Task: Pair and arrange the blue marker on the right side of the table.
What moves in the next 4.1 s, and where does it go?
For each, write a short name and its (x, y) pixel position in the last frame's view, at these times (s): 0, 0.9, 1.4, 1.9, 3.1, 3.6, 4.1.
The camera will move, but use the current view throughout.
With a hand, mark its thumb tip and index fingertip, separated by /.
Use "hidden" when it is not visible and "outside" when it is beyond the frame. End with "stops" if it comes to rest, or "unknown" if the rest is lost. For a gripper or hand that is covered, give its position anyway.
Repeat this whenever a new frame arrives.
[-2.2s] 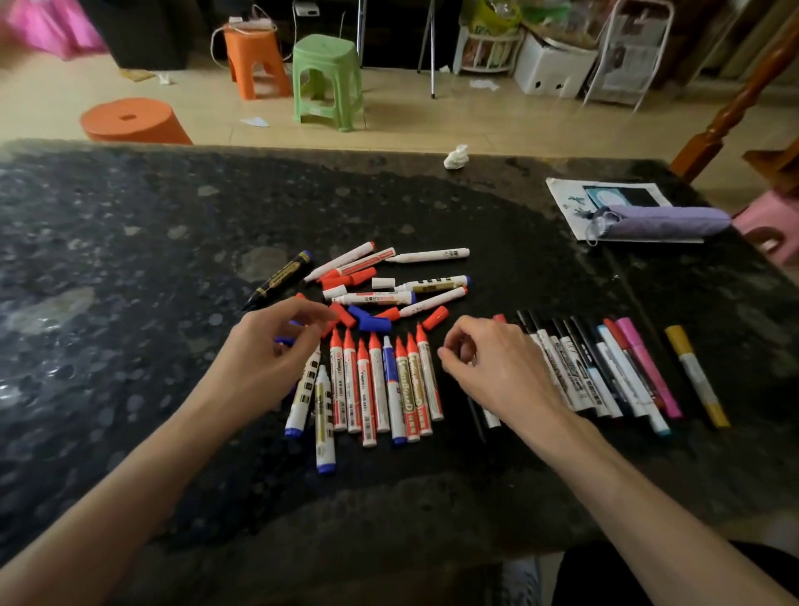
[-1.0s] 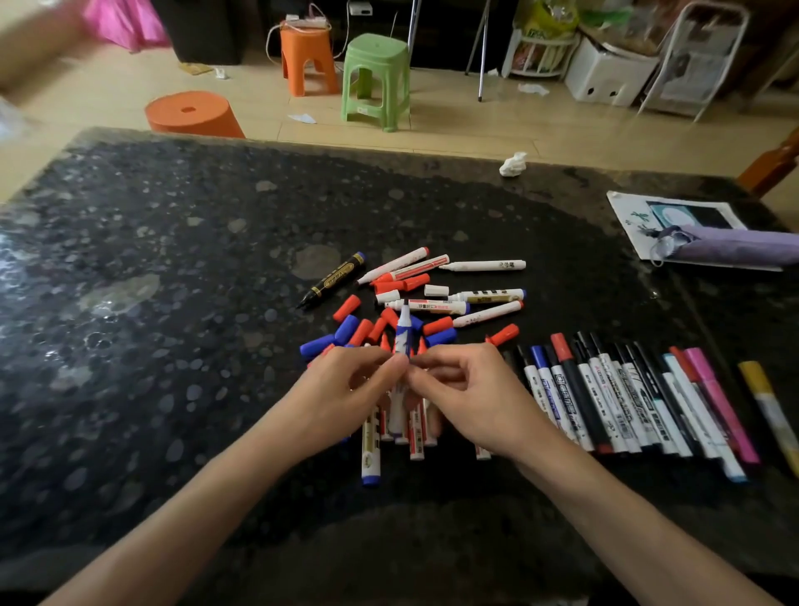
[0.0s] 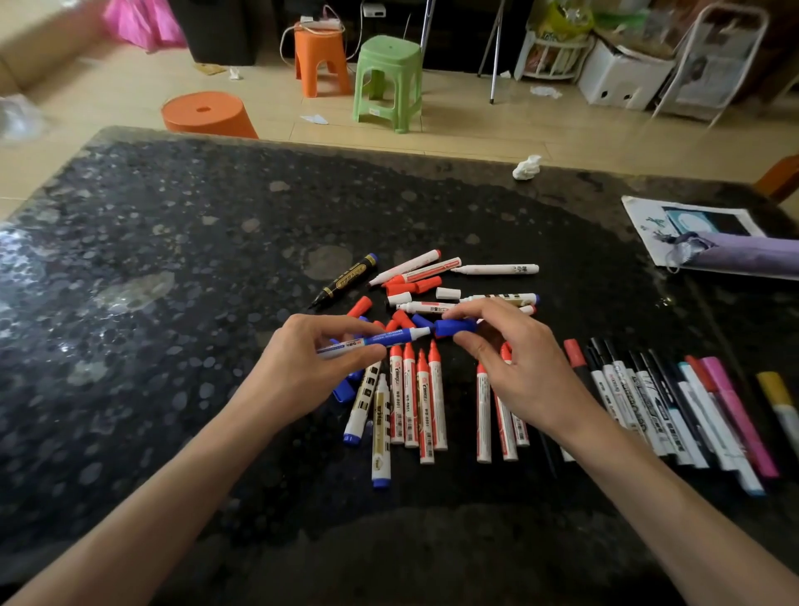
thin white marker with blue neck: (372, 342) (379, 353) (305, 325) (298, 308) (338, 334) (344, 337) (363, 347)
small blue cap: (422, 321) (422, 321) (422, 321) (422, 321) (427, 307) (419, 329) (409, 342)
blue marker cap: (454, 327) (435, 350) (465, 348) (460, 368) stops
left hand: (382, 346)/(387, 327) (390, 357)/(400, 361) (314, 321)/(315, 344) (312, 330)/(315, 321) (352, 333)/(361, 331) (354, 335)/(365, 329) (366, 341)/(377, 344)
right hand: (458, 336)/(445, 315) (440, 356)/(425, 340) (471, 348)/(455, 326) (466, 360)/(444, 337) (425, 312)/(428, 304) (423, 337)/(413, 310) (413, 344)/(400, 324)

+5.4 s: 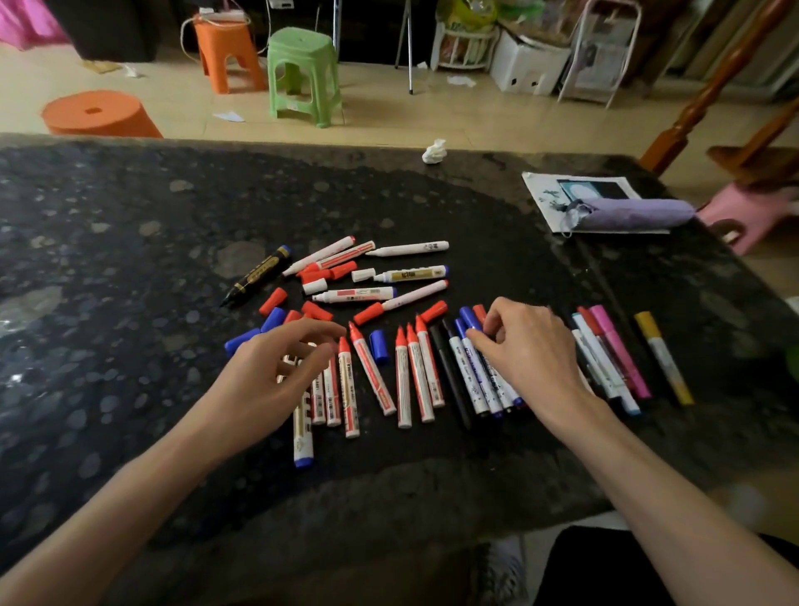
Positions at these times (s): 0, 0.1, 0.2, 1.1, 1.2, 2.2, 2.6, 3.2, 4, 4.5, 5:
thin white marker with blue neck: (489, 362) (464, 345) stops
blue marker cap: (378, 346) (378, 346) (378, 346) (378, 346) (378, 346) (381, 285) (369, 289) (358, 303) (351, 336) stops
thick white marker with gold label and blue end: (275, 386) (275, 386) (275, 386) (275, 386) (275, 386) (299, 327) (295, 327) (305, 322) (292, 347) (289, 338) (287, 345)
left hand: (330, 347)/(349, 327) (323, 343)/(345, 325) (319, 339)/(341, 324) (240, 313)/(270, 304) (234, 311)/(264, 305) (279, 343)/(283, 343) (271, 343)/(276, 336) (273, 331)/(285, 346) (295, 341)/(294, 374) (298, 338)/(317, 338) (300, 334)/(317, 352)
right hand: (469, 327)/(488, 328) (471, 325)/(486, 322) (467, 322)/(477, 321) (372, 353)/(370, 311) (369, 357)/(365, 316) (382, 277)/(389, 273) (371, 283)/(379, 275) (357, 308)/(351, 291) (345, 345)/(334, 328) (345, 339)/(331, 324) (340, 344)/(326, 325)

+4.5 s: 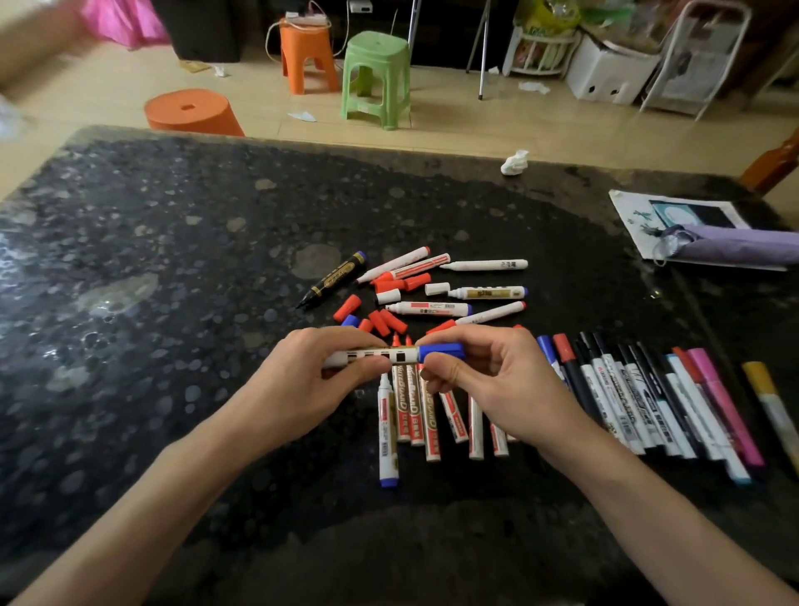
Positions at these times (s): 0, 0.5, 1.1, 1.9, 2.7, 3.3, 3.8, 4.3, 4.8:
blue marker cap: (441, 352) (440, 358) (451, 356) (367, 409) (368, 388) stops
thick white marker with gold label and blue end: (378, 357) (376, 366) (391, 372) (299, 321) (336, 346) (355, 363) (348, 368) (378, 364) (567, 409)
blue marker cap: (329, 390) (329, 390) (329, 390) (329, 390) (420, 335) (405, 348) (401, 352) (426, 337) (560, 350)
left hand: (388, 359)/(401, 358) (391, 355)/(402, 374) (383, 352)/(368, 406) (332, 348)/(315, 350) (373, 356)/(363, 367) (375, 362)/(380, 389) (367, 365)/(365, 383) (396, 365)/(402, 377) (402, 370)/(423, 344)
right hand: (430, 362)/(417, 345) (425, 367)/(413, 346) (441, 369)/(426, 339) (363, 407)/(355, 378) (419, 338)/(411, 318) (413, 353)/(399, 328) (408, 357)/(395, 333) (404, 349)/(401, 337) (535, 354)/(555, 328)

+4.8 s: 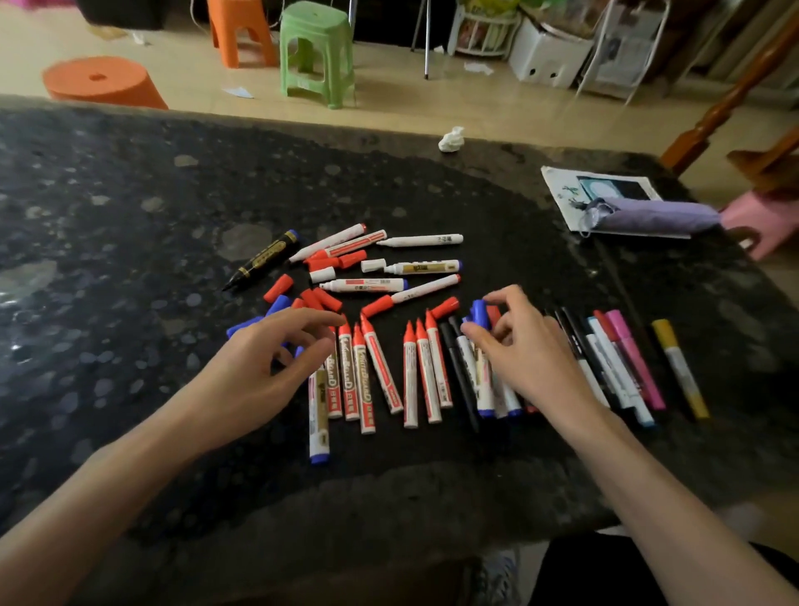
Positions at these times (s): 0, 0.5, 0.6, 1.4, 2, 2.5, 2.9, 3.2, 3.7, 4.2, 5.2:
blue marker cap: (300, 367) (300, 367) (300, 367) (302, 358) (268, 290) (276, 302) (293, 304) (294, 311) (287, 311) (294, 337) (285, 388)
thick white marker with gold label and blue end: (318, 412) (318, 412) (318, 412) (321, 395) (353, 305) (358, 308) (369, 303) (369, 308) (360, 320) (363, 338) (386, 325)
left hand: (328, 344)/(349, 318) (304, 336)/(327, 319) (283, 327)/(305, 315) (316, 366)/(308, 338) (254, 282)/(272, 292) (271, 298)/(280, 301) (288, 312)/(302, 297) (294, 320)/(307, 297) (279, 317)/(299, 302) (297, 346)/(303, 331) (275, 343)/(258, 339)
right hand: (465, 322)/(484, 297) (447, 322)/(452, 306) (437, 320)/(439, 306) (291, 412)/(336, 423) (366, 321)/(361, 314) (382, 316)/(374, 305) (398, 308)/(380, 289) (394, 312)/(376, 288) (379, 325)/(366, 301) (358, 341)/(352, 329) (383, 328)/(378, 321)

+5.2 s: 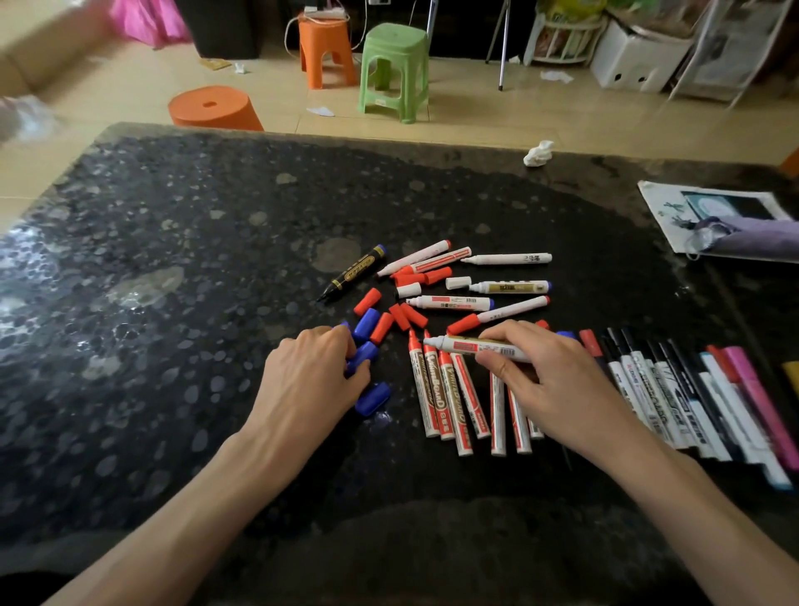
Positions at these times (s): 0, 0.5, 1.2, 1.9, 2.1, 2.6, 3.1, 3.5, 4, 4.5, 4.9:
blue marker cap: (373, 399) (373, 399) (373, 399) (373, 399) (373, 399) (373, 399) (373, 399) (383, 401) (307, 318) (266, 312) (341, 333)
thick white marker with gold label and blue end: (481, 347) (487, 330) (480, 337) (472, 341) (467, 347) (465, 370) (613, 391) (614, 398) (607, 395) stops
blue marker cap: (362, 357) (390, 361) (399, 338) (411, 337) (405, 342) (407, 336) (590, 337) (585, 342) stops
black marker with gold lettering: (353, 272) (353, 272) (353, 272) (353, 272) (353, 272) (353, 272) (353, 272) (353, 272) (353, 272) (327, 265) (457, 318)
left hand: (366, 355)/(349, 351) (406, 358)/(379, 340) (395, 350)/(394, 326) (399, 344)/(416, 322) (392, 347)/(414, 326) (395, 342)/(424, 317) (404, 350)/(425, 334) (407, 416)/(381, 387) (323, 331)/(310, 310) (283, 318)/(270, 308) (358, 348)/(350, 331)
right hand: (480, 352)/(471, 343) (489, 335)/(481, 320) (484, 347)/(474, 323) (472, 348)/(460, 325) (469, 352)/(456, 329) (449, 374)/(446, 358) (591, 383)/(609, 368) (579, 358)/(593, 346) (391, 309)/(382, 290) (338, 267)/(327, 259) (455, 326)/(439, 304)

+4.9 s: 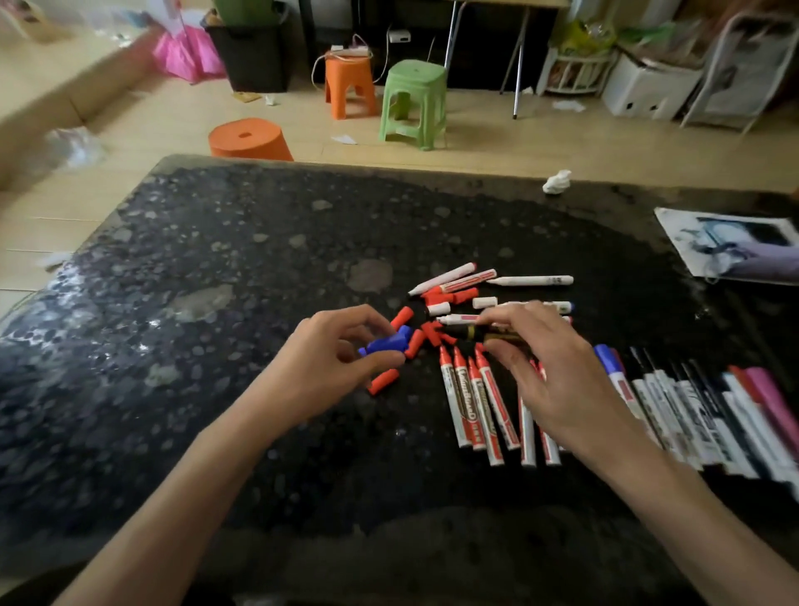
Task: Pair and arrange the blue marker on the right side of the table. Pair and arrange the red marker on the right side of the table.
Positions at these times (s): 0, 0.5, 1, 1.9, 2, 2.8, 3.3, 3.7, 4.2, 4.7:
blue marker cap: (386, 346) (410, 365) (427, 370) (610, 348) (626, 351) (602, 358) (602, 356) (602, 356) hidden hidden
black marker with gold lettering: (493, 334) (483, 362) (481, 374) (651, 398) (666, 404) (652, 409) (650, 411) stops
blue marker cap: (372, 350) (372, 350) (372, 350) (372, 350) (372, 350) hidden hidden (376, 350) (368, 344) (406, 322)
thick white marker with gold label and blue end: (549, 306) (549, 306) (549, 306) (549, 306) (549, 306) (549, 306) (549, 306) (549, 306) (535, 307) (526, 282)
left hand: (401, 360)/(394, 344) (424, 383)/(418, 365) (439, 381)/(446, 357) (458, 382)/(472, 351) (459, 386)/(475, 358) (450, 373)/(468, 356) (435, 363)/(450, 351) (395, 366)/(376, 347) (372, 345)/(369, 331) (405, 321)/(403, 320)
right hand: (492, 341)/(476, 321) (488, 370)/(471, 345) (478, 385)/(470, 352) (610, 375)/(626, 367) (623, 375)/(640, 369) (603, 382)/(621, 365) (527, 388)/(533, 371) (484, 374)/(488, 360) (545, 306)/(542, 289) (522, 281)/(520, 275)

